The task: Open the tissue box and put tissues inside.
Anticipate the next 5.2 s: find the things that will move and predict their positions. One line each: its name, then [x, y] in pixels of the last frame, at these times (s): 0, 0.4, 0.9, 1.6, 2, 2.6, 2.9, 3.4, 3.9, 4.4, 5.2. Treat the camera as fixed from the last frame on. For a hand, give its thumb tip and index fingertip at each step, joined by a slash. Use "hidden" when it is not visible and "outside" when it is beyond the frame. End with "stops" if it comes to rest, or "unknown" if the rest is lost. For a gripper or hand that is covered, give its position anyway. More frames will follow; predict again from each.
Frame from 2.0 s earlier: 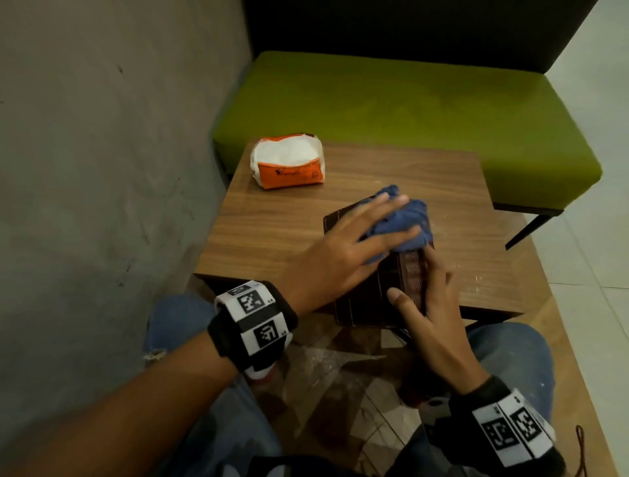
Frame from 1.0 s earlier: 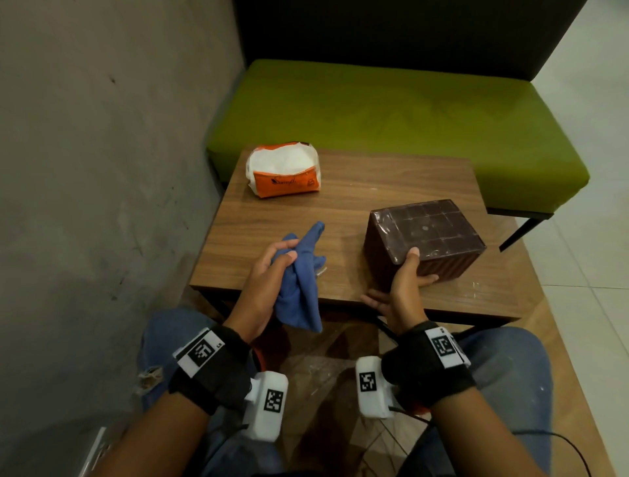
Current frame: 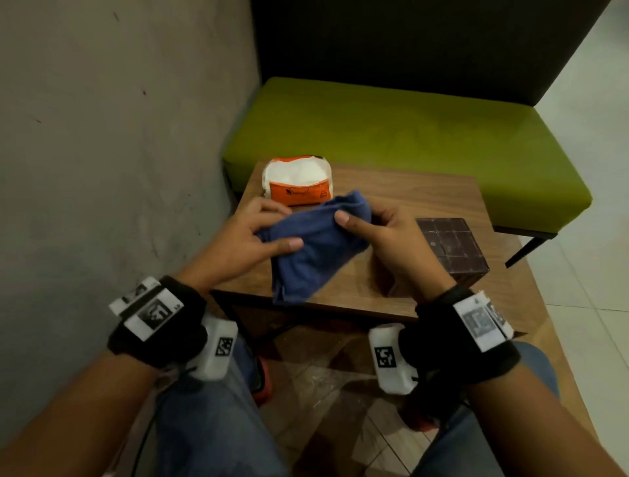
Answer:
blue cloth: [313, 244] [309, 205] [336, 215] [288, 216] [293, 236] [301, 247] [298, 244] [303, 240] stops
dark brown tissue box: [442, 258] [442, 258] [442, 258] [442, 258] [442, 258] [442, 258] [427, 240] [442, 248] [413, 251] [400, 253] [398, 254]
dark brown box lid: [445, 246] [445, 246] [445, 246] [445, 246] [445, 246] [445, 246] [430, 227] [448, 237] [417, 240] [399, 241] [394, 241]
left hand: [304, 240]/[299, 226] [275, 179]/[275, 179] [298, 220]/[304, 171] [261, 176]/[264, 175] [246, 242]/[257, 241] [277, 246]/[281, 221] [340, 255]/[335, 227] [411, 284]/[404, 218] [372, 280]/[377, 215] [368, 282]/[374, 216] [372, 284]/[371, 207]
right hand: [340, 219]/[334, 214] [336, 167]/[331, 164] [319, 179]/[320, 185] [338, 212]/[345, 210] [342, 244]/[333, 240] [330, 252]/[330, 224] [393, 259]/[409, 225] [435, 279]/[458, 238] [402, 285]/[405, 216] [401, 283]/[393, 222] [400, 283]/[389, 223]

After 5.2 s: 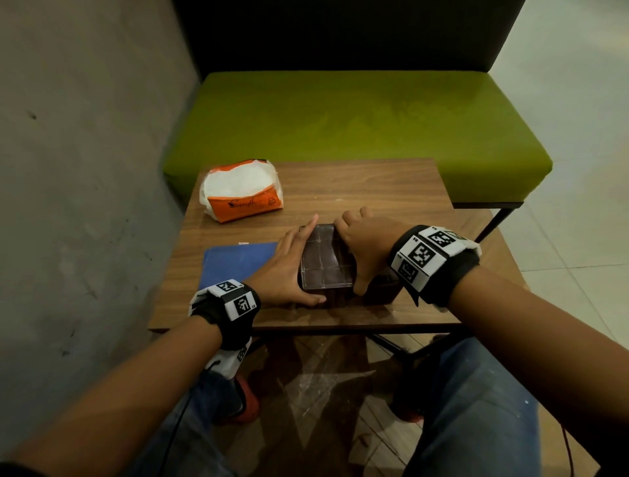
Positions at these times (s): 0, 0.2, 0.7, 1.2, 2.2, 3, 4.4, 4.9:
dark brown tissue box: [344, 269] [345, 266] [349, 265] [347, 251] [346, 244] stops
dark brown box lid: [336, 257] [336, 252] [316, 223] [337, 192] stops
stack of white tissues: hidden hidden hidden hidden hidden hidden [251, 185] [238, 161]
left hand: [327, 300]/[315, 214] [326, 299]/[310, 209] [283, 203]/[294, 188] [312, 193]/[306, 198] [257, 198]/[253, 178] [253, 198]/[253, 183] [246, 178]/[251, 173] [222, 134]/[223, 138]
right hand: [356, 295]/[340, 227] [353, 287]/[340, 224] [353, 254]/[356, 165] [350, 285]/[349, 284] [349, 277]/[358, 272] [351, 276]/[356, 273] [350, 274]/[358, 274] [340, 266]/[350, 262]

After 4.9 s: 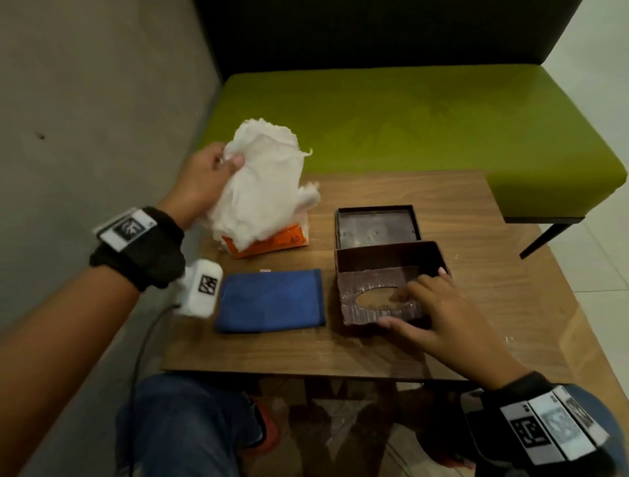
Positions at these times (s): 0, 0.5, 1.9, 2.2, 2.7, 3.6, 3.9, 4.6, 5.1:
dark brown tissue box: [391, 285] [405, 355] stops
stack of white tissues: [261, 184] [305, 323] [335, 359] [343, 371] [348, 359] [379, 319] [384, 301] [397, 293] [379, 301]
stack of white tissues: hidden [284, 294] [284, 294] [284, 294] [284, 294] [284, 294] [284, 294] [284, 294] [306, 276]
left hand: [243, 155]/[245, 158] [286, 278]/[303, 274] [291, 290]/[286, 270] [334, 290]/[301, 245] [288, 281]/[291, 254] [340, 304]/[335, 275] [357, 279]/[356, 251] [359, 276]/[364, 253] [303, 284]/[304, 251]
right hand: [382, 319]/[392, 307] [336, 275]/[322, 286] [357, 303]/[353, 285] [352, 307]/[351, 281] [360, 301]/[358, 281] [407, 273]/[402, 250] [406, 262]/[407, 246] [416, 286]/[422, 252] [376, 309]/[384, 259]

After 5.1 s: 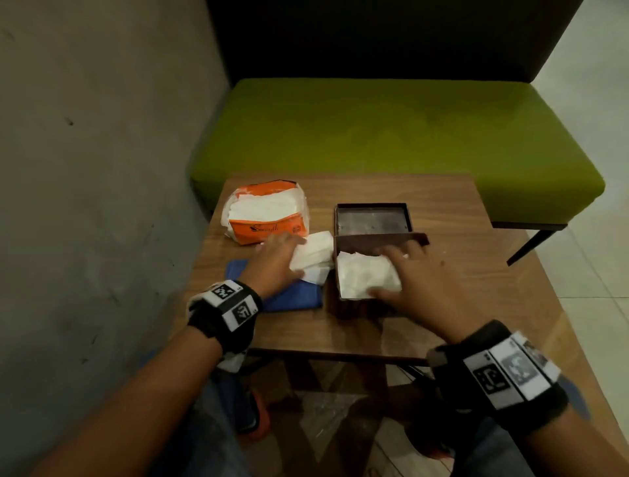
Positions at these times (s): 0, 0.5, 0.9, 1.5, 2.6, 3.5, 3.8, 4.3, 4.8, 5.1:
stack of white tissues: [371, 274] [388, 276] [388, 276] [388, 276] hidden hidden hidden hidden hidden hidden
stack of white tissues: [307, 256] [287, 252] [275, 226] [335, 321] [372, 293] [388, 272] [385, 276] [378, 275] [370, 279] [370, 279]
left hand: [303, 268]/[305, 239] [324, 252]/[319, 239] [269, 197]/[264, 188] [328, 238]/[330, 245] [339, 276]/[337, 267] [364, 264]/[366, 238] [349, 279]/[356, 280] [368, 288]/[353, 287] [265, 205]/[267, 201] [272, 227]/[272, 213]
right hand: [368, 289]/[378, 245] [364, 300]/[365, 300] [344, 286]/[353, 259] [321, 273]/[323, 262] [395, 253]/[384, 248] [411, 270]/[412, 232] [398, 285]/[390, 273] [380, 289]/[371, 280] [360, 295]/[364, 272] [362, 294]/[365, 266]

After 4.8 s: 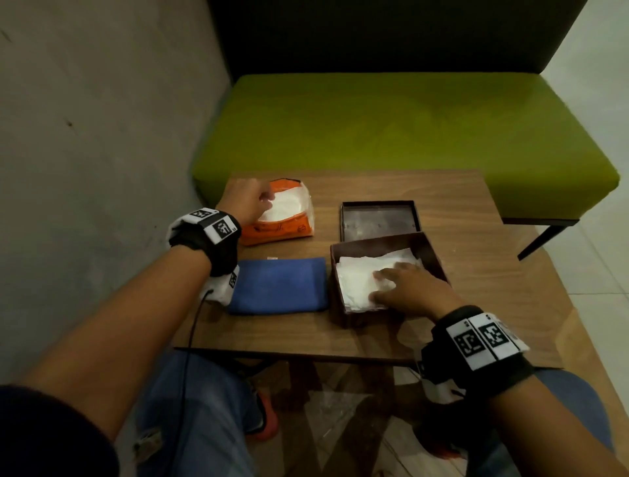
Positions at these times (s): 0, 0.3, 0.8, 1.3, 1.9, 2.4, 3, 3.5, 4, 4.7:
stack of white tissues: hidden hidden [284, 203] [225, 146] [335, 302] [335, 300] [345, 281] [366, 270] [387, 275] [378, 282]
left hand: [269, 205]/[270, 200] [276, 227]/[276, 213] [277, 211]/[271, 213] [226, 146]/[230, 135] [325, 269]/[339, 268] [325, 263]/[332, 251] [308, 254]/[336, 252] [329, 262]/[328, 240] [360, 263]/[344, 276] [347, 288]/[352, 283]
right hand: [368, 297]/[371, 272] [370, 296]/[372, 267] [370, 293]/[372, 265] [372, 289]/[379, 271] [325, 269]/[318, 265] [358, 256]/[362, 247] [364, 259]/[356, 244] [404, 261]/[392, 260] [419, 259]/[425, 260] [395, 284]/[386, 274]

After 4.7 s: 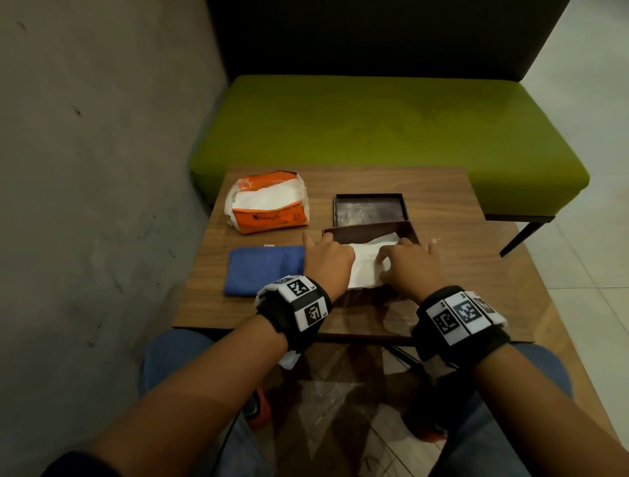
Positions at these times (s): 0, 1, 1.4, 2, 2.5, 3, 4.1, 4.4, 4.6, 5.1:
orange plastic tissue pack: [267, 203] [267, 203] [267, 203] [267, 203] [267, 203] [271, 200] [264, 217] [273, 213] [284, 204] [277, 189]
stack of white tissues: hidden [283, 197] [282, 199] [281, 199] [281, 197] [282, 190] [274, 201] [256, 173] [232, 161] [278, 250]
left hand: [340, 270]/[345, 265] [280, 216]/[278, 193] [276, 214]/[276, 202] [276, 211]/[269, 215] [272, 204]/[269, 213] [270, 201]/[266, 204] [276, 210]/[276, 193] [259, 179]/[256, 164] [236, 168]/[238, 154] [263, 220]/[282, 228]
right hand: [384, 266]/[376, 258] [370, 266]/[372, 272] [369, 266]/[371, 271] [369, 264]/[372, 272] [369, 264]/[371, 272] [357, 257]/[363, 249] [264, 237]/[276, 232] [263, 241]/[280, 233] [260, 241]/[275, 231] [275, 202]/[301, 209]

